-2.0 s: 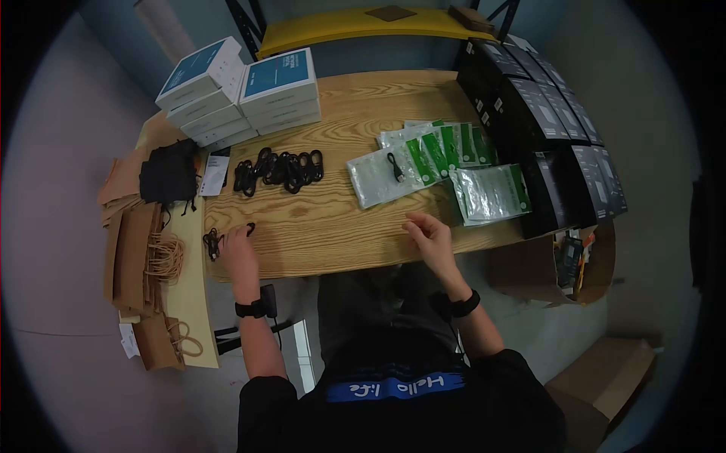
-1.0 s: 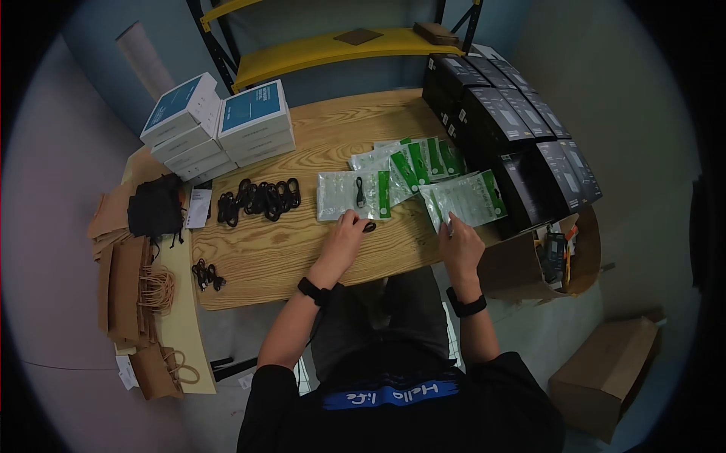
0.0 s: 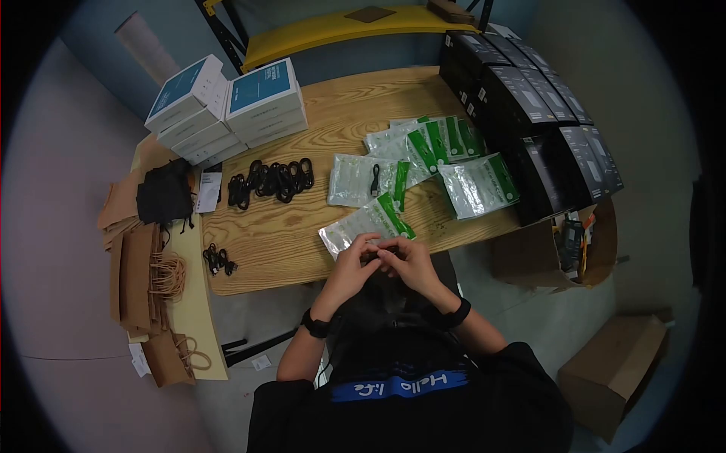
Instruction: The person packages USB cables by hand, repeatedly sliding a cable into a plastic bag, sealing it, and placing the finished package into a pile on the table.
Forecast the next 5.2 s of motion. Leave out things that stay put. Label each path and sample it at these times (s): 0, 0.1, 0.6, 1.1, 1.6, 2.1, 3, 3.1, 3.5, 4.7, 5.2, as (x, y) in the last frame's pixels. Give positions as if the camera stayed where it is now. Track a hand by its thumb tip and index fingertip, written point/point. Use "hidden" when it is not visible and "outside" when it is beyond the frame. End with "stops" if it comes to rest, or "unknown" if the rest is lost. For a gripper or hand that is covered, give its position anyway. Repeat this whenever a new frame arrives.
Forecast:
clear plastic bag with green header: (363, 229) (363, 229) (361, 241) (360, 241) (360, 242) (361, 243) (360, 243) (360, 243) (365, 241) (366, 265) (372, 192)
coiled black USB cable: (375, 251) (388, 248) (417, 236) (409, 231) (408, 229) (412, 240) (390, 238) (391, 242) (387, 244) (377, 262) (378, 199)
left hand: (381, 261)/(379, 238) (389, 258)/(385, 231) (402, 259)/(391, 206) (400, 261)/(391, 210) (400, 262)/(392, 211) (402, 262)/(389, 211) (397, 259)/(387, 211) (395, 259)/(389, 212) (398, 254)/(383, 204) (352, 226)/(354, 236) (368, 224)/(365, 186)
right hand: (380, 255)/(378, 250) (400, 242)/(398, 238) (408, 233)/(407, 226) (398, 229)/(399, 219) (393, 230)/(396, 231) (399, 220)/(400, 239) (389, 248)/(398, 225) (390, 250)/(398, 228) (396, 247)/(403, 228) (395, 246)/(390, 242) (407, 221)/(415, 199)

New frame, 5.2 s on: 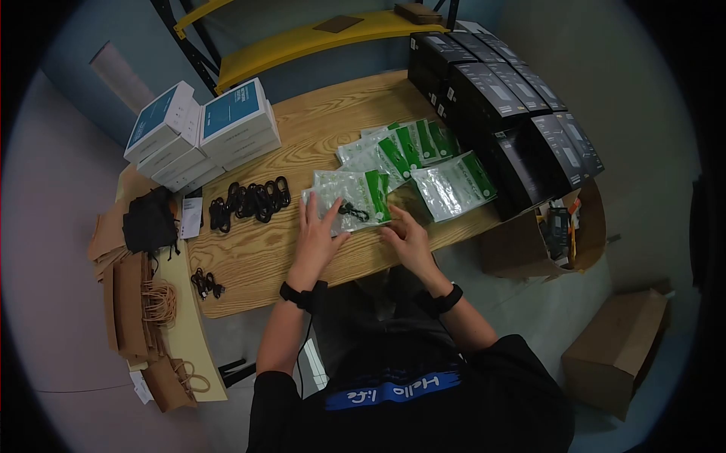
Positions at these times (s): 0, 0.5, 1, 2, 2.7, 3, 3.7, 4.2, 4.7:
clear green-topped bag with cable inside: (347, 181) (359, 139) (350, 157) stops
clear plastic bag with green header: (346, 205) (348, 161) (348, 189) (349, 196) stops
clear plastic bag with green header: hidden hidden (452, 188) (453, 185) (368, 237) (350, 242) (351, 261) stops
coiled black USB cable: (353, 211) (358, 161) (356, 196) (357, 202) stops
coiled black USB cable: hidden hidden hidden (265, 276) (291, 263) (354, 271) (400, 273) (396, 269) (400, 261)
left hand: (347, 236)/(339, 199) (358, 184)/(344, 158) (342, 225)/(336, 191) (277, 281)/(269, 267) (293, 274)/(289, 264) (355, 289)/(352, 272) (376, 295)/(378, 252) (379, 289)/(379, 233) (383, 286)/(380, 245)
right hand: (384, 229)/(391, 206) (386, 233)/(387, 223) (382, 234)/(381, 227) (428, 221)/(433, 209) (350, 278)/(347, 271) (355, 264)/(345, 261) (387, 272)/(393, 283) (381, 272)/(391, 277) (380, 268)/(392, 273)

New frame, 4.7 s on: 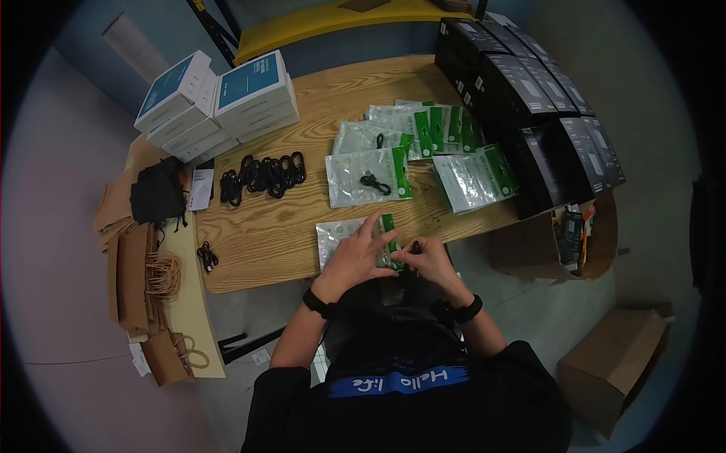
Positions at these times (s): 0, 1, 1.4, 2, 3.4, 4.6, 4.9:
clear plastic bag with green header: (360, 243) (362, 249) (366, 242) (361, 243) (357, 252) (362, 268) (359, 272)
coiled black USB cable: (415, 249) (419, 243) (426, 238) (405, 232) (375, 262) (372, 264) (370, 272)
left hand: (395, 274)/(397, 231) (380, 249)/(389, 237) (370, 252)/(385, 241) (374, 250)/(384, 240) (373, 243)/(365, 216) (374, 251)/(369, 233) (376, 256)/(372, 236)
right hand: (393, 255)/(405, 261) (396, 243)/(404, 252) (408, 233)/(415, 241) (402, 234)/(404, 230) (389, 261)/(394, 259) stops

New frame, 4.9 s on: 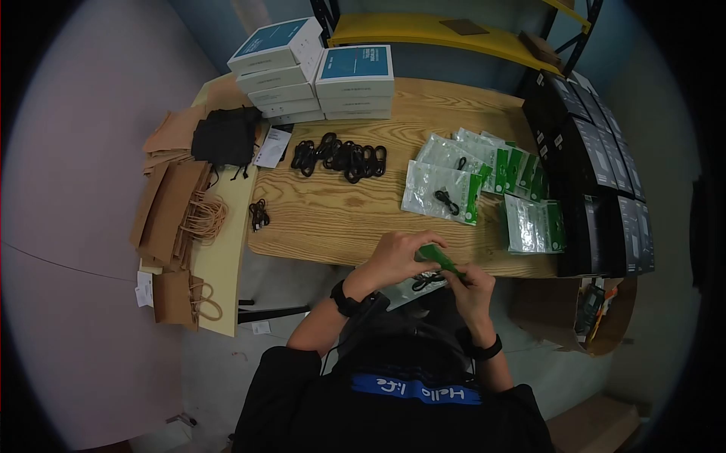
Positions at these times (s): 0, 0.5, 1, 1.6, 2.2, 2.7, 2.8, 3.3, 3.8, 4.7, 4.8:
clear plastic bag with green header: (441, 191) (441, 191) (441, 191) (441, 191) (441, 191) (462, 150) (466, 148) (463, 162) stops
clear plastic bag with green header: (416, 276) (414, 267) (419, 268) (426, 237) (437, 202) (459, 172) (462, 172) (460, 195) stops
clear plastic bag with green header: (533, 224) (533, 224) (533, 224) (533, 224) (533, 224) (533, 224) (533, 224) (533, 224) (533, 224) (427, 243) (430, 243)
coiled black USB cable: (427, 280) (419, 276) (423, 280) (438, 252) (435, 218) (457, 185) (462, 185) (460, 204) stops
coiled black USB cable: hidden hidden hidden hidden hidden hidden hidden hidden (258, 210) (356, 228) (386, 239)
left hand: (437, 266)/(440, 247) (430, 250)/(430, 236) (431, 255)/(429, 233) (375, 209)/(382, 203) (423, 230)/(429, 192) (447, 196)/(448, 163) (451, 195)/(452, 161) (436, 216)/(437, 177) (284, 226)/(268, 211) (352, 236)/(354, 229) (379, 250)/(381, 239)
right hand: (442, 274)/(449, 274) (445, 264)/(447, 269) (445, 266)/(448, 274) (467, 229)/(461, 234) (452, 253)/(466, 228) (454, 261)/(461, 242) (455, 260)/(461, 241) (456, 258)/(459, 242) (479, 257)/(488, 246) (394, 271)/(397, 260) (406, 261)/(406, 246)

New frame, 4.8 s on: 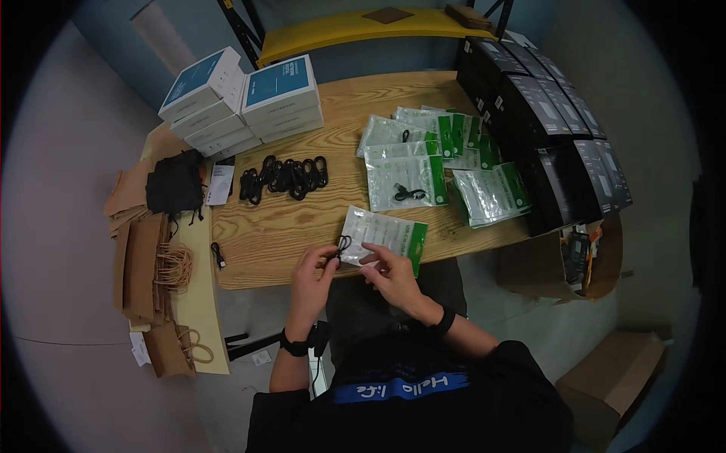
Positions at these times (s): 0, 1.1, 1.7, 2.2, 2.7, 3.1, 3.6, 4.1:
coiled black USB cable: (339, 248) (428, 249) (429, 239) (429, 236) (428, 240) (413, 250) (407, 253) (395, 255)
left hand: (335, 260)/(334, 249) (407, 271)/(409, 224) (404, 270)/(408, 225) (407, 270)/(419, 219) (407, 270)/(413, 218) (410, 270)/(412, 218) (412, 262)/(409, 210) (398, 239)/(384, 200)
right hand: (363, 264)/(361, 250) (421, 249)/(423, 238) (417, 245)/(422, 245) (420, 241)/(419, 239) (423, 244)/(420, 229) (418, 242)/(417, 232) (413, 259)/(418, 239) (421, 251)/(426, 247)

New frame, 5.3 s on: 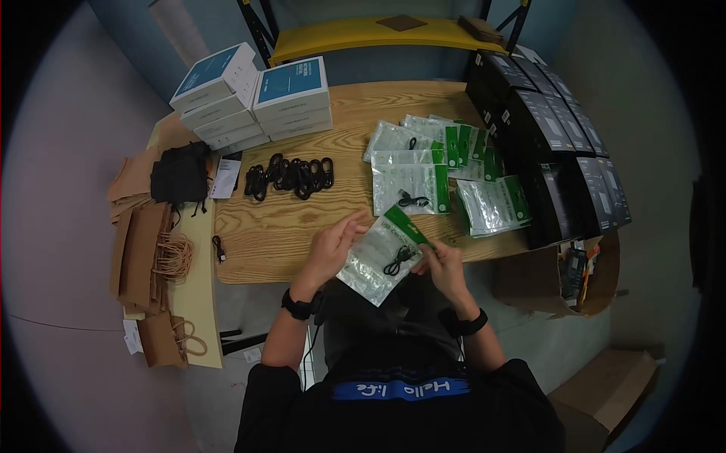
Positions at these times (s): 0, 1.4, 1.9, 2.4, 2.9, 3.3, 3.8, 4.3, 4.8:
clear plastic bag with green header: (383, 255) (402, 178) stops
clear plastic bag with green header: (493, 205) (447, 212) (387, 232) (382, 233) (376, 245) stops
coiled black USB cable: (398, 260) (404, 190) stops
coiled black USB cable: (219, 249) (255, 245) (392, 258) (439, 239) (432, 242) (432, 250) (429, 248) (427, 256) (427, 258)
left hand: (356, 222)/(365, 212) (259, 250)/(260, 246) (383, 270)/(382, 264) (414, 254)/(403, 213) (404, 272)/(402, 229) (402, 270)/(409, 228) (402, 272)/(412, 227) (402, 273)/(414, 230) (401, 273)/(414, 235)
right hand: (417, 249)/(411, 248) (433, 243)/(435, 242) (387, 260)/(381, 253) (449, 235)/(444, 229) (439, 235)/(436, 229) (421, 245)/(418, 243) (415, 242)/(412, 240) (411, 245)/(410, 246) (414, 240)/(412, 248)

